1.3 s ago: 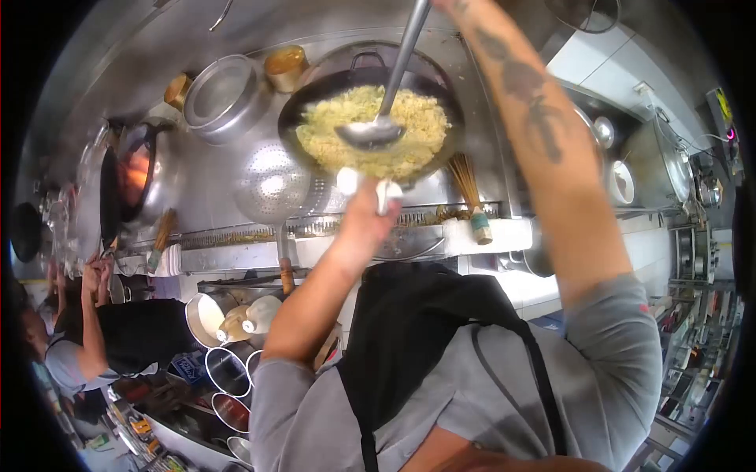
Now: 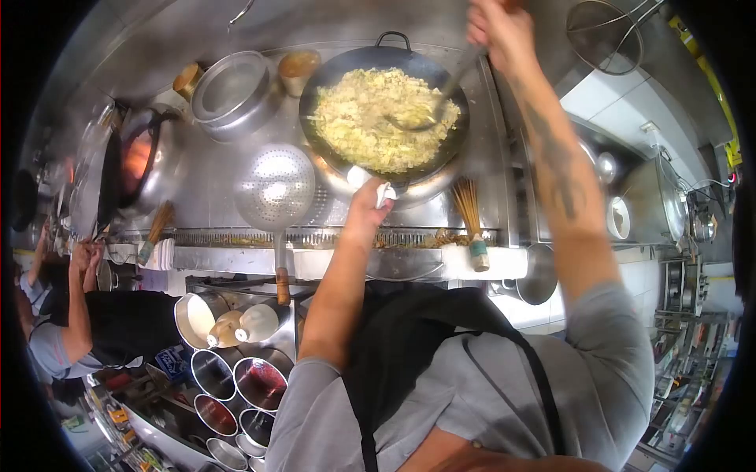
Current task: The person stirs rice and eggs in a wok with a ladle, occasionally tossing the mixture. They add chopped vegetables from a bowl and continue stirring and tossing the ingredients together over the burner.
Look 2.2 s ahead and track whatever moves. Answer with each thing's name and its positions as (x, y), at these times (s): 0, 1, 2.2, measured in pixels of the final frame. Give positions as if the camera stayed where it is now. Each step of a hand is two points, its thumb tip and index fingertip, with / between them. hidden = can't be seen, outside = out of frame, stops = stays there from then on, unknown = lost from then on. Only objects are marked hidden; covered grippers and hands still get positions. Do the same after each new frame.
black wok with egg fried rice: (384, 114) (387, 133) (376, 120)
long metal ladle with wooden handle: (455, 80) (438, 116) (342, 78)
white cloth: (371, 185) (367, 212) (377, 185)
left hand: (380, 177)/(380, 178) (375, 208)/(379, 210) (386, 181)/(386, 181)
right hand: (459, 7)/(463, 21) (447, 47)/(460, 63) (316, 17)/(326, 27)

